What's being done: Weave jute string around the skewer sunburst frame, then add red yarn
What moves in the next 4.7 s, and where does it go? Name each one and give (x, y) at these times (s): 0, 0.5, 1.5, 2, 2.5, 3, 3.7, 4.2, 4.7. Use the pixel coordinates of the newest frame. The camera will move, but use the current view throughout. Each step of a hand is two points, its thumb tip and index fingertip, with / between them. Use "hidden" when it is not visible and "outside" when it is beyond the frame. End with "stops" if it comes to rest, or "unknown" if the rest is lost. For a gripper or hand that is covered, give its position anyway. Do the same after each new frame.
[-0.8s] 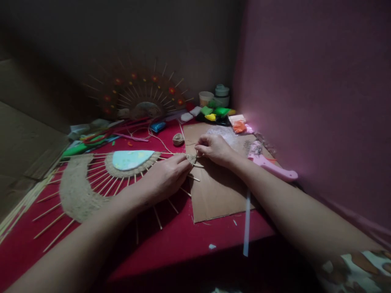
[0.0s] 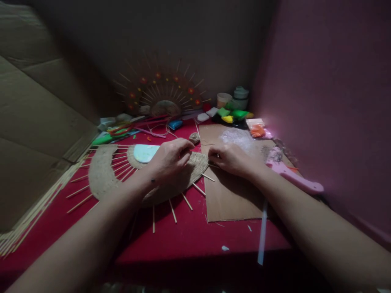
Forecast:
woven skewer sunburst frame with pale blue center: (144, 169) (148, 176) stops
jute string: (205, 151) (208, 150) (207, 149) (210, 155) (210, 157) (209, 154) (212, 158) (213, 158) (218, 158)
left hand: (191, 151)/(195, 151) (216, 186)/(211, 154) unknown
right hand: (213, 157)/(212, 162) (211, 161)/(210, 165) (210, 161)/(212, 166) (214, 162)/(211, 166) (216, 162)/(213, 162) (216, 164)/(215, 165) (225, 163)/(217, 161) (223, 165)/(221, 170) (225, 164)/(222, 171)

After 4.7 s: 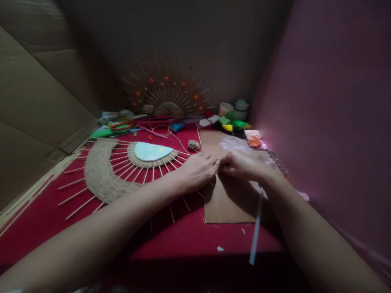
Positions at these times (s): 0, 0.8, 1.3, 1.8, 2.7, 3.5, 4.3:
jute string: (218, 163) (212, 166) (210, 157) (205, 161) (202, 168) (204, 172) (205, 174)
left hand: (214, 169)/(213, 169) (213, 167)/(213, 168) (201, 167)/(203, 171) (195, 174)/(193, 177) (194, 177)/(190, 184) (215, 210)/(217, 210) (216, 214)/(215, 214)
right hand: (223, 169)/(220, 175) (217, 172)/(213, 176) (223, 145)/(219, 149) (217, 161)/(213, 164) (217, 162)/(213, 165) (217, 163)/(215, 168) (216, 163)/(216, 168)

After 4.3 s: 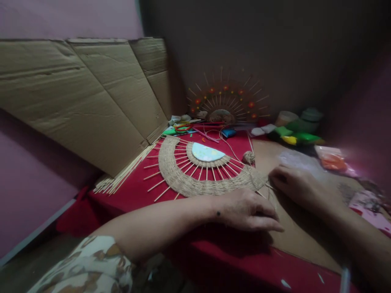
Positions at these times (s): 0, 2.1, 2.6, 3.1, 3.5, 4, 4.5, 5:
jute string: (261, 184) (259, 176) (257, 171) (258, 170) (255, 175) (254, 178) (253, 178) (253, 182)
right hand: (274, 176)/(272, 182) (275, 176)/(270, 179) (277, 173)/(268, 173) (275, 176)/(268, 176) (276, 177)/(270, 178) (274, 175)/(268, 175) (271, 176)/(267, 178) (272, 177)/(267, 181)

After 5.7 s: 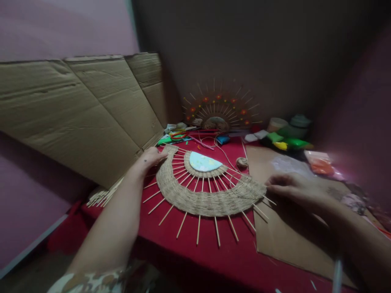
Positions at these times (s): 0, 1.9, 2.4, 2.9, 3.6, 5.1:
woven skewer sunburst frame with pale blue center: (202, 185) (239, 121) (240, 125) (238, 127) (239, 128) (222, 194)
jute string: (252, 187) (184, 146) (185, 149) hidden hidden hidden
left hand: (167, 156)/(159, 160) (186, 154)/(184, 153) (185, 157)/(183, 155) unknown
right hand: (266, 187)/(268, 194) (238, 145)/(245, 142) (238, 148)/(242, 145) (234, 150)/(236, 149) (234, 152)/(239, 150) (227, 154)/(226, 157)

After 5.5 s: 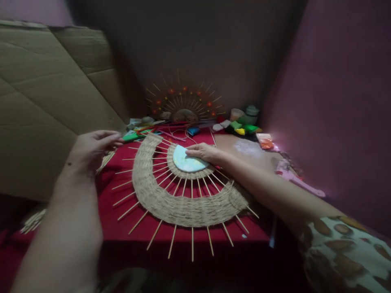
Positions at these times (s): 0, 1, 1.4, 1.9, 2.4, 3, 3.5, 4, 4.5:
woven skewer sunburst frame with pale blue center: (185, 187) (183, 183) (183, 181) (188, 177) (188, 177) (186, 176) (183, 179) (183, 179) (186, 180)
jute string: (232, 192) (239, 176) (246, 169) (241, 161) (230, 165) (232, 182) (232, 192) (238, 203) (230, 188)
left hand: (123, 136)/(122, 135) (208, 171)/(209, 169) (227, 184)/(225, 179) (240, 184)/(239, 180) (241, 177)/(236, 186) (234, 189)/(228, 194) (233, 203)/(232, 206) (243, 220)/(241, 228) (230, 209)/(229, 218)
right hand: (185, 155)/(183, 154) (235, 165)/(231, 166) (245, 151)/(240, 152) (245, 148)/(239, 148) (260, 164)/(257, 157) (245, 205)/(239, 202) (243, 197)/(234, 191) (241, 196)/(233, 190) (242, 196)/(233, 194)

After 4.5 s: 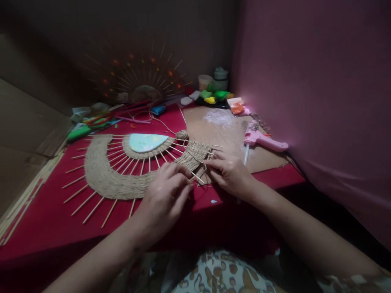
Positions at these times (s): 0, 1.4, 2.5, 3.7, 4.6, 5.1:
woven skewer sunburst frame with pale blue center: (144, 165) (139, 169) (139, 170) (140, 169) (134, 173) (133, 174)
jute string: (195, 162) (162, 179) (165, 197) (146, 190) (135, 202) (132, 198)
left hand: (191, 184)/(193, 192) (156, 190)/(157, 198) (159, 223)/(164, 224) (127, 202)/(132, 204) (125, 203)/(130, 205) (130, 198)/(126, 189)
right hand: (209, 168)/(201, 167) (185, 190)/(183, 200) (176, 202)/(177, 200) (186, 185)/(188, 191) (151, 209)/(154, 209) (149, 210)/(156, 206)

